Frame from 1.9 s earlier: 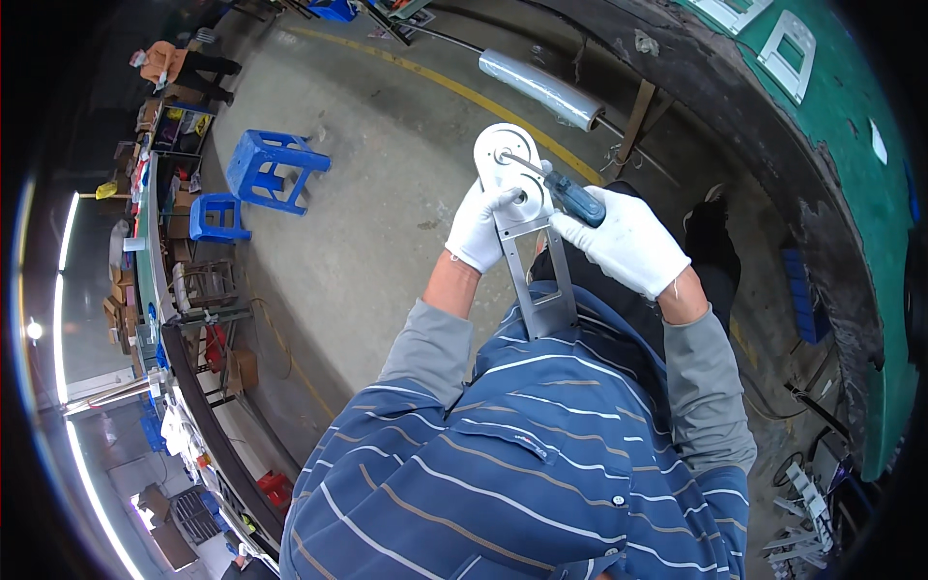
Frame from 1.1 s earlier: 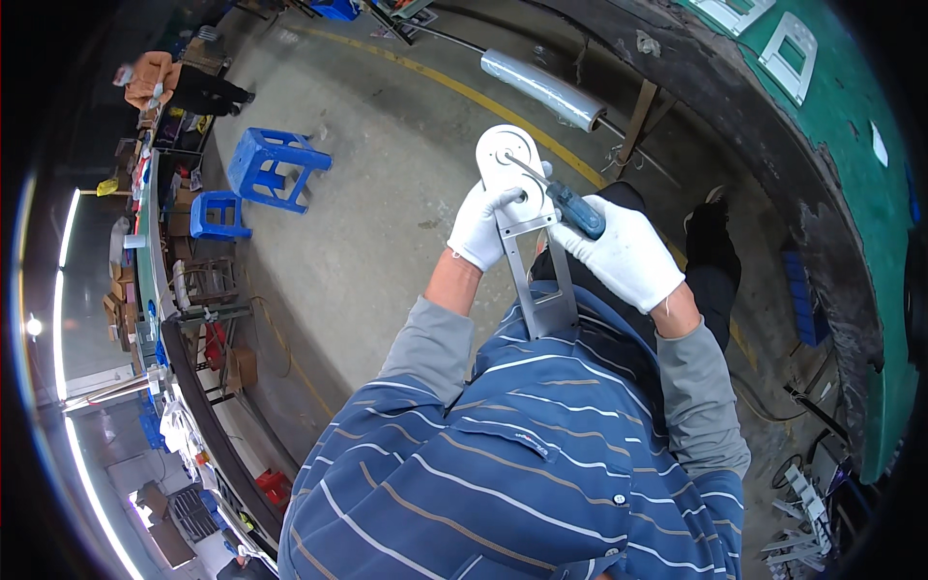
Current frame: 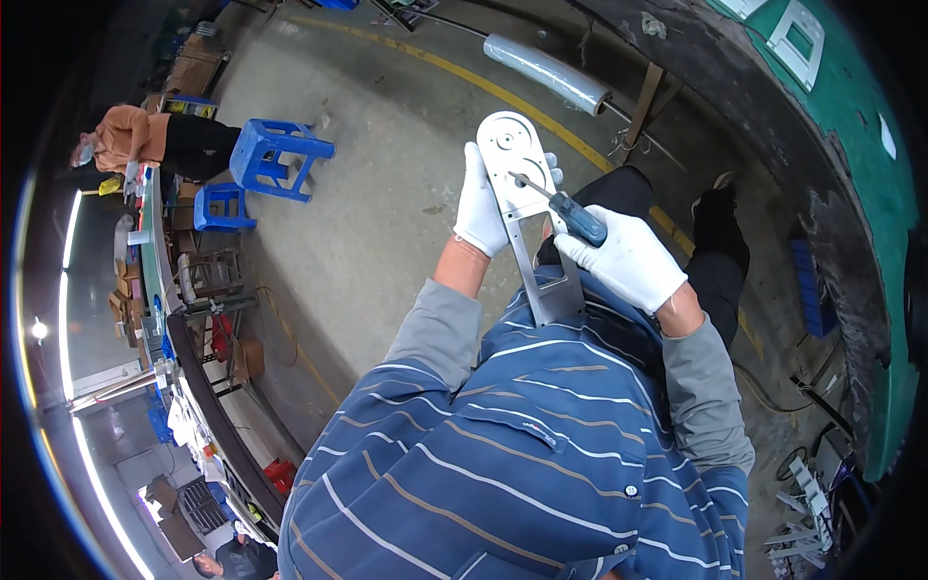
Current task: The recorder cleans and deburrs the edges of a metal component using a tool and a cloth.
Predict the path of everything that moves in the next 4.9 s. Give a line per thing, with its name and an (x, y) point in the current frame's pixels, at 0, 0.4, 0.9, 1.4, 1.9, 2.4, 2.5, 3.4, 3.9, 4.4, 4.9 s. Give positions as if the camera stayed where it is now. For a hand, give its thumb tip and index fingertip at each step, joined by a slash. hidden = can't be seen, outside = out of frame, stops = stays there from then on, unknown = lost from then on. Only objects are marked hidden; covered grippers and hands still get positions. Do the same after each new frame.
silver metal plate with rounded end: (526, 207) (528, 208) (541, 207) (528, 192) (534, 194) (538, 202) (540, 207) (546, 210) (546, 214) stops
blue air blow gun: (573, 216) (594, 250) (647, 287) (636, 344) (618, 340) (626, 329) (620, 334) (628, 311) (632, 298) (637, 274) (635, 273)
left hand: (468, 145)/(534, 140) (468, 148)/(535, 142) (519, 177)/(567, 183) (515, 164)/(553, 164) (520, 164)/(554, 165) (542, 201)/(546, 184) (542, 207)/(544, 190) (546, 203)/(560, 198) (548, 206)/(559, 202) (552, 211)/(562, 206) (553, 212)/(562, 207)
right hand: (564, 239)/(577, 241) (587, 273)/(598, 270) (630, 305)/(639, 307) (624, 359)/(634, 356) (606, 356)/(622, 354) stops

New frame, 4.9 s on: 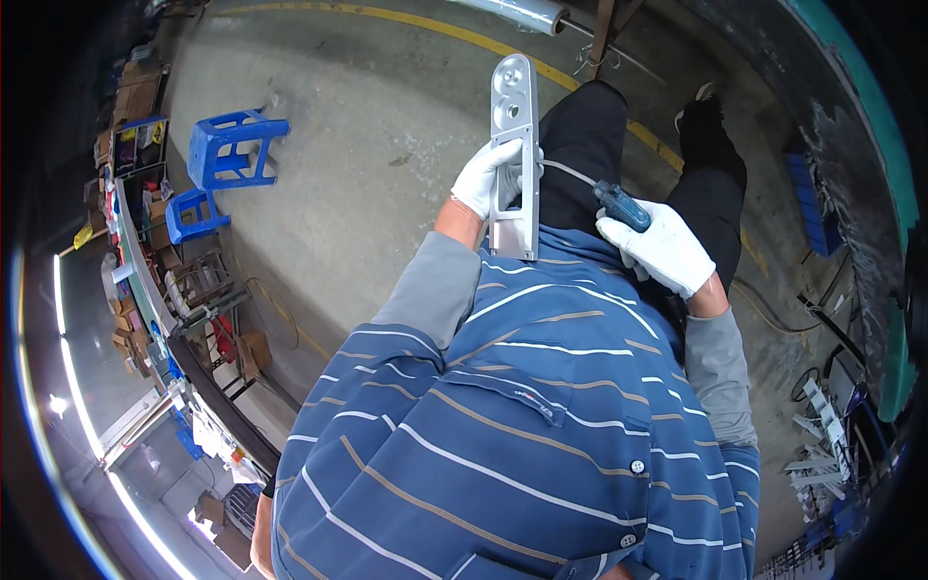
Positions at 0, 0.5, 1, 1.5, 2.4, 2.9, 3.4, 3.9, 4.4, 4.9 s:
silver metal plate with rounded end: (515, 151) (516, 152) (516, 152) (516, 152) (542, 153) (546, 139) (530, 134) (530, 144) (516, 137) (502, 139)
blue air blow gun: (618, 203) (621, 187) (621, 186) (621, 188) (644, 241) (636, 218) (606, 198) (596, 206) (605, 195) (576, 214)
left hand: (516, 145)/(526, 138) (520, 147)/(530, 139) (518, 149)/(530, 138) (520, 148)/(531, 137) (552, 147)/(546, 136) (568, 136)/(550, 138) (548, 120)/(544, 137) (534, 108)/(547, 134) (506, 114)/(542, 130) (480, 102)/(532, 118)
right hand: (608, 225)/(603, 218) (614, 202)/(610, 209) (616, 205)/(607, 203) (616, 206)/(607, 204) (629, 257)/(630, 266) (619, 238)/(623, 242) (593, 221)/(606, 228) (586, 230)/(603, 238) (588, 228)/(606, 236) (572, 227)/(593, 234)

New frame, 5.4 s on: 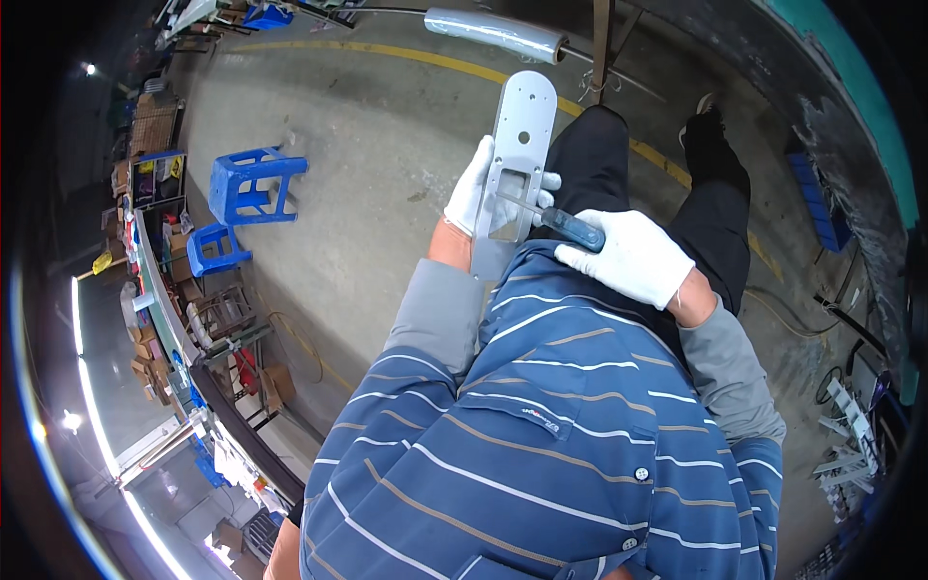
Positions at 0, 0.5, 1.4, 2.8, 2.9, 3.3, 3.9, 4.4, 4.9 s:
silver metal plate with rounded end: (515, 170) (517, 182) (519, 195) (473, 207) (475, 212) (482, 218) (480, 202) (477, 189) (470, 186)
blue air blow gun: (568, 226) (592, 169) (613, 152) (621, 167) (609, 172) (596, 176) (583, 200) (573, 218) (570, 230)
left hand: (479, 138)/(543, 152) (485, 148)/(548, 164) (507, 184)/(550, 189) (476, 225)/(496, 190) (472, 226)/(498, 196) (479, 225)/(507, 201) (475, 207)/(506, 178) (468, 178)/(501, 161) (457, 172)/(493, 156)
right hand: (566, 247)/(585, 249) (580, 194)/(602, 200) (602, 177)/(620, 187) (605, 194)/(618, 198) (598, 198)/(611, 198) (588, 197)/(610, 213) (580, 218)/(601, 233) (568, 242)/(591, 246) (567, 251)/(586, 255)

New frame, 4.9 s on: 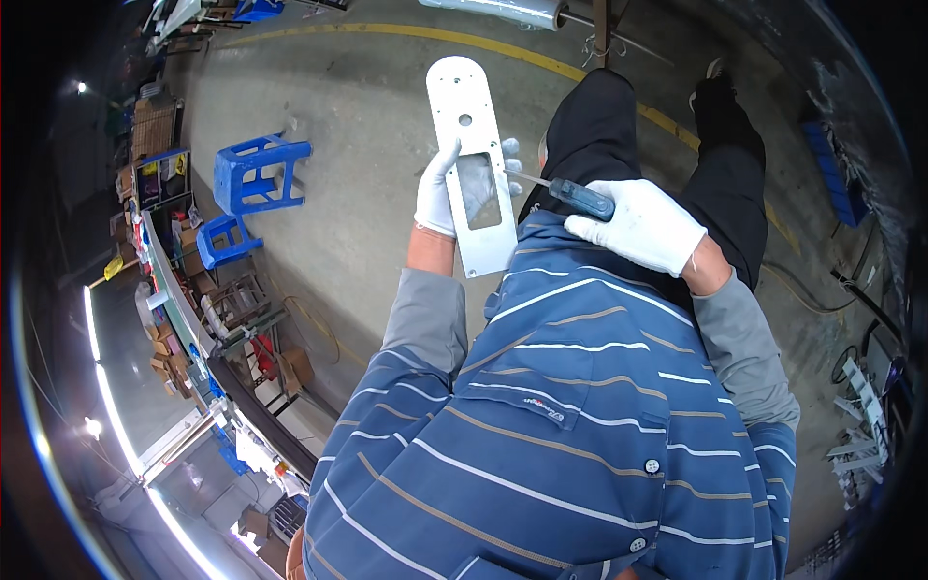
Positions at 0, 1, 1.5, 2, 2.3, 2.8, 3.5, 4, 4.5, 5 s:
silver metal plate with rounded end: (471, 157) (446, 153) (455, 142) (470, 138) (479, 122) (501, 96) (499, 108) (456, 111) (446, 125) (447, 138)
blue air blow gun: (577, 197) (566, 252) (574, 245) (595, 237) (591, 120) (569, 40) (618, 36) (628, 231) (609, 225) (603, 242)
left hand: (456, 143)/(494, 125) (425, 139)/(460, 111) (437, 132)/(467, 101) (482, 153)/(510, 134) (447, 123)/(511, 94) (493, 95)/(545, 77) (473, 103)/(528, 86) (429, 112)/(478, 87) (457, 127)/(488, 103) (456, 136)/(452, 110)
right hand: (573, 220)/(595, 224) (571, 272)/(585, 256) (575, 268)/(590, 254) (598, 261)/(604, 241) (592, 146)/(608, 105) (575, 65)/(598, 27) (609, 62)/(626, 35) (617, 250)/(622, 201) (600, 249)/(608, 214) (599, 265)/(601, 234)

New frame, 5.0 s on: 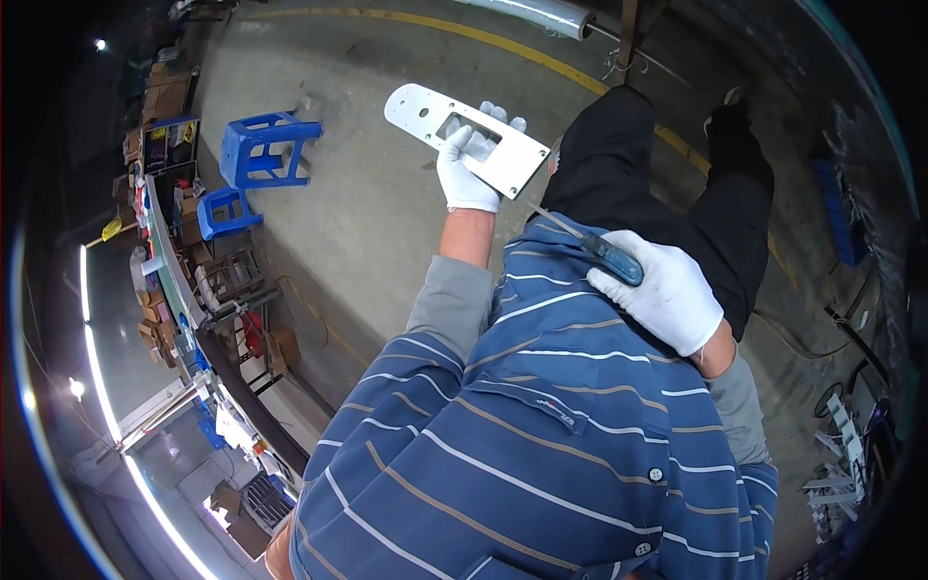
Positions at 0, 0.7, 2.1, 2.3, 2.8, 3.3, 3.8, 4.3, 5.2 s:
silver metal plate with rounded end: (463, 133) (462, 128) (473, 140) (470, 149) (481, 152) (498, 160) (503, 165) (506, 168) (517, 167)
blue air blow gun: (608, 255) (626, 221) (604, 248) (608, 238) (610, 251) (612, 251) (615, 227) (617, 207) (642, 205)
left hand: (473, 133)/(471, 106) (478, 139)/(468, 104) (475, 145)/(474, 120) (474, 157)/(473, 134) (479, 186)/(502, 146) (497, 195)/(517, 158) (500, 201)/(518, 165) (501, 206)/(518, 168) (509, 211)/(529, 167)
right hand: (601, 277)/(606, 247) (617, 238)/(627, 223) (593, 264)/(601, 242) (594, 256)/(602, 239) (595, 272)/(605, 256) (598, 272)/(613, 264) (600, 248)/(616, 247) (603, 230)/(616, 234) (624, 234)/(630, 225)

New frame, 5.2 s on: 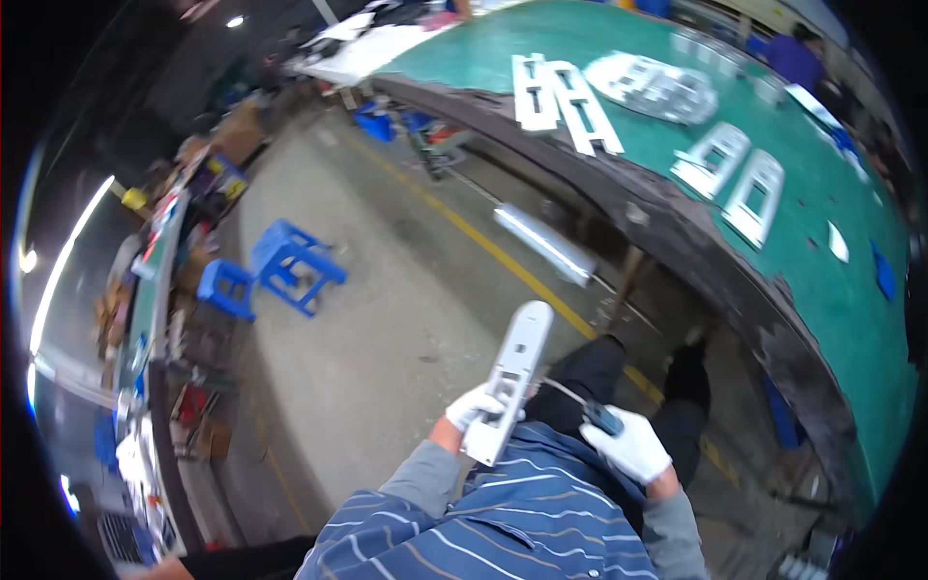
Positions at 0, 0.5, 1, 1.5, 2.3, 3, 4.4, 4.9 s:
silver metal plate with rounded end: (509, 381) (498, 378) (507, 375) (510, 375) (549, 358) (751, 185) (697, 213) (707, 202)
blue air blow gun: (600, 418) (574, 443) (597, 434) (593, 442) (631, 443) (653, 417) (743, 193) (807, 277)
left hand: (495, 414)/(517, 384) (485, 406)/(507, 380) (489, 404)/(514, 378) (493, 403)/(518, 380) (541, 400)/(567, 358) (746, 186)/(761, 207) (719, 231)/(701, 218) (722, 219)/(710, 213)
right hand: (584, 436)/(589, 431) (578, 453)/(586, 451) (584, 463)/(591, 459) (596, 457)/(600, 454) (634, 459)/(623, 437) (679, 396)/(664, 398) (757, 170)/(762, 195) (858, 261)/(868, 274)

